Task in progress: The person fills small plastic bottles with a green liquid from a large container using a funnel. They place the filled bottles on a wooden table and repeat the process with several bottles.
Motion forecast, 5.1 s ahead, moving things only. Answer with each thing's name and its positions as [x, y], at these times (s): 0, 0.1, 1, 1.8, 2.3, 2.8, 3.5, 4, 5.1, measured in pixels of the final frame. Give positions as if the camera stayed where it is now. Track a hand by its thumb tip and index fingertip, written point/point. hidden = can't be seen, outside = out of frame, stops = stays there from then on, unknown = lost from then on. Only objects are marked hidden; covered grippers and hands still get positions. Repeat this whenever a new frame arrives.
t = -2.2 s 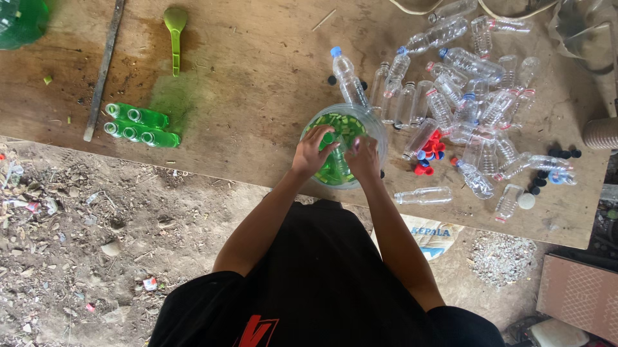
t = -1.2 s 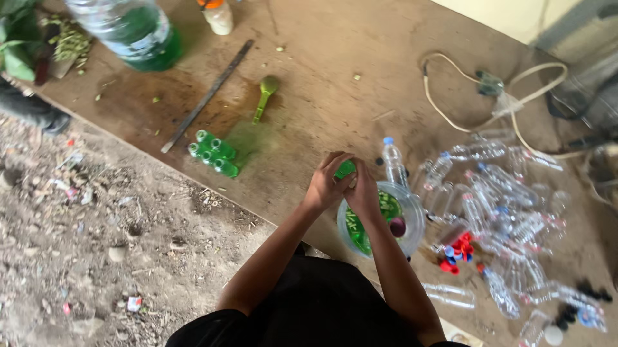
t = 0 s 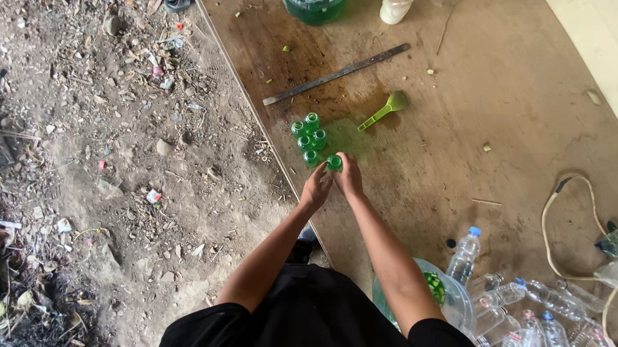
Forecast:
small plastic bottle of green liquid: [334, 163] [333, 161] [333, 154] [322, 148] stops
left hand: [331, 177]/[324, 161] [330, 177]/[324, 160] [333, 178]/[327, 160] [333, 193]/[334, 178] [333, 234]/[337, 219] [332, 264]/[335, 248] [321, 257]/[323, 242] [280, 200]/[281, 187] [266, 94]/[266, 82]
right hand: [332, 169]/[337, 154] [331, 167]/[336, 152] [332, 158]/[337, 145] [337, 181]/[347, 164] [341, 220]/[349, 210] [344, 251]/[350, 241] [331, 245]/[333, 235] [295, 188]/[300, 180] [283, 80]/[292, 73]

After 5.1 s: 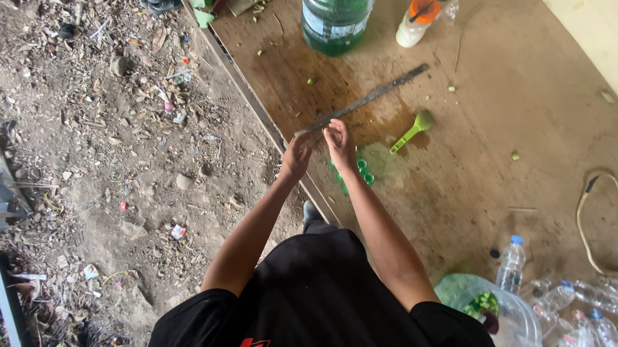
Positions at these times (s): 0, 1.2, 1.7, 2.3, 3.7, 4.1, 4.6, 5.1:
large clear plastic jug with red handle: [336, 21] [336, 21] [336, 21] outside [363, 28] [353, 60] [312, 141] [293, 211]
left hand: [311, 146]/[308, 133] [307, 27]/[312, 14] outside outside outside outside [265, 98]/[297, 101] [247, 234]/[273, 242]
right hand: [326, 130]/[332, 121] [338, 26]/[355, 24] outside outside [358, 40]/[351, 28] [337, 64]/[340, 46] [292, 153]/[295, 141] [270, 232]/[277, 217]

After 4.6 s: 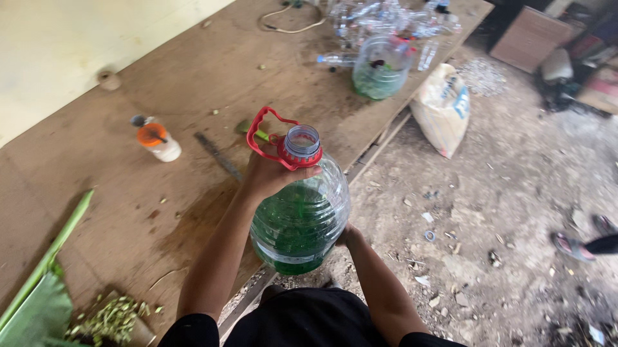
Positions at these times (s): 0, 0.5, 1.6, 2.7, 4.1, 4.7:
large clear plastic jug with red handle: [299, 210] [385, 200] [416, 117] [405, 109] [408, 112] [410, 106]
left hand: [319, 174]/[309, 151] [433, 160]/[426, 144] [440, 52]/[434, 49] [402, 46]/[392, 58] [396, 55]/[392, 65] [396, 52]/[395, 62]
right hand: [322, 214]/[310, 216] [400, 208]/[383, 210] [443, 137]/[422, 140] [451, 118]/[428, 134] [465, 117]/[452, 139] [471, 114]/[462, 134]

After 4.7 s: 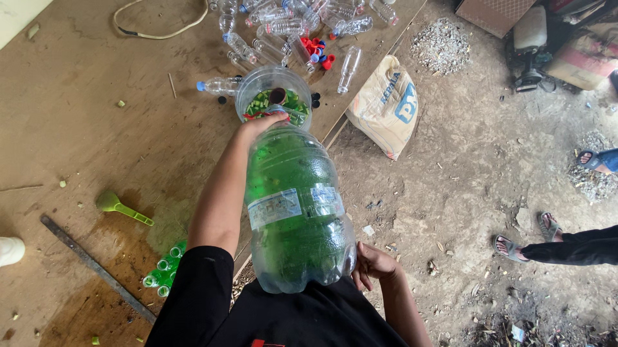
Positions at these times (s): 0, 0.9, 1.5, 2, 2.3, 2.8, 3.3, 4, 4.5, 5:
large clear plastic jug with red handle: [296, 205] [301, 195] [298, 195] [287, 176] [305, 181] [305, 180] [305, 176] [307, 178] [304, 176] [298, 172]
left hand: [287, 114]/[288, 123] [279, 105]/[283, 121] [283, 103]/[283, 113] [295, 105]/[277, 103] [298, 110]/[279, 109] [296, 114]/[281, 118] [295, 109]/[285, 111] [297, 111]/[289, 109] [298, 103]/[290, 105] [304, 93]/[279, 77]
right hand: [361, 241]/[347, 266] [377, 229]/[361, 245] [363, 223]/[347, 231] [338, 155]/[331, 151] [328, 141]/[329, 132] [323, 140]/[319, 141] [331, 136]/[323, 141] [330, 148]/[320, 156] [330, 143]/[313, 150] [318, 147]/[305, 154]

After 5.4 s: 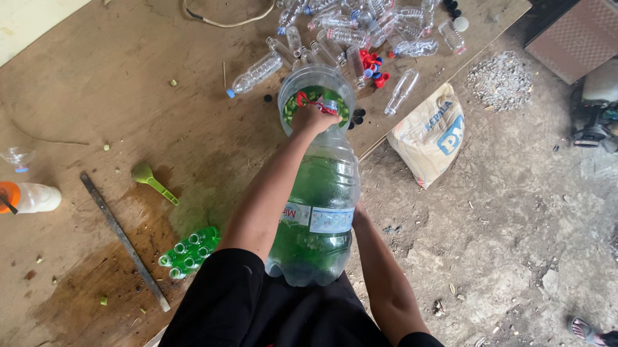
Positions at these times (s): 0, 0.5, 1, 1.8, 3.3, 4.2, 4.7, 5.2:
large clear plastic jug with red handle: [315, 207] [315, 204] [310, 207] [308, 205] [308, 195] [310, 190] stops
left hand: [340, 120]/[317, 117] [337, 123]/[318, 116] [331, 125]/[322, 122] [324, 127]/[315, 123] [328, 119]/[311, 107] [332, 115]/[314, 103] [331, 114]/[312, 102] [329, 112]/[309, 100]
right hand: [351, 203]/[333, 184] [338, 202]/[326, 189] [329, 205]/[320, 199] [326, 209]/[316, 196] [329, 201]/[319, 196] [331, 194]/[319, 191] [332, 191]/[319, 189] [334, 190]/[320, 188]

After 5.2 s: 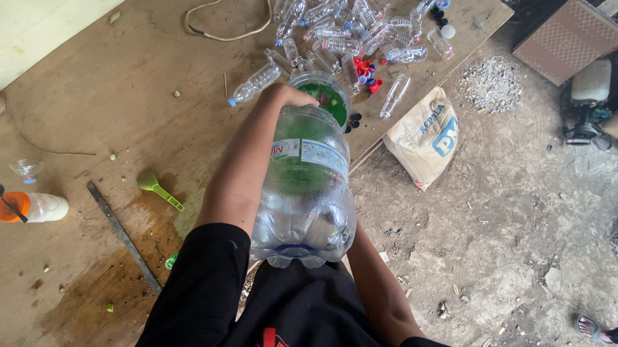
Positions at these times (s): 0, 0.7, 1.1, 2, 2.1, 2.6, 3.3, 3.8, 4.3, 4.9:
large clear plastic jug with red handle: [302, 182] [302, 181] [297, 180] [300, 190] [302, 191] [308, 212] [206, 274] outside outside outside
left hand: [317, 107]/[298, 99] [317, 106]/[300, 97] [317, 107]/[305, 100] [324, 138]/[302, 118] [325, 145]/[293, 124] [325, 193]/[288, 173] [164, 315]/[109, 301] outside outside outside
right hand: [325, 184]/[312, 184] [326, 180]/[311, 181] [330, 177]/[313, 177] [342, 164]/[318, 165] [344, 164]/[323, 164] [349, 173]/[329, 169] [261, 191]/[241, 182] [52, 310]/[27, 312] outside outside

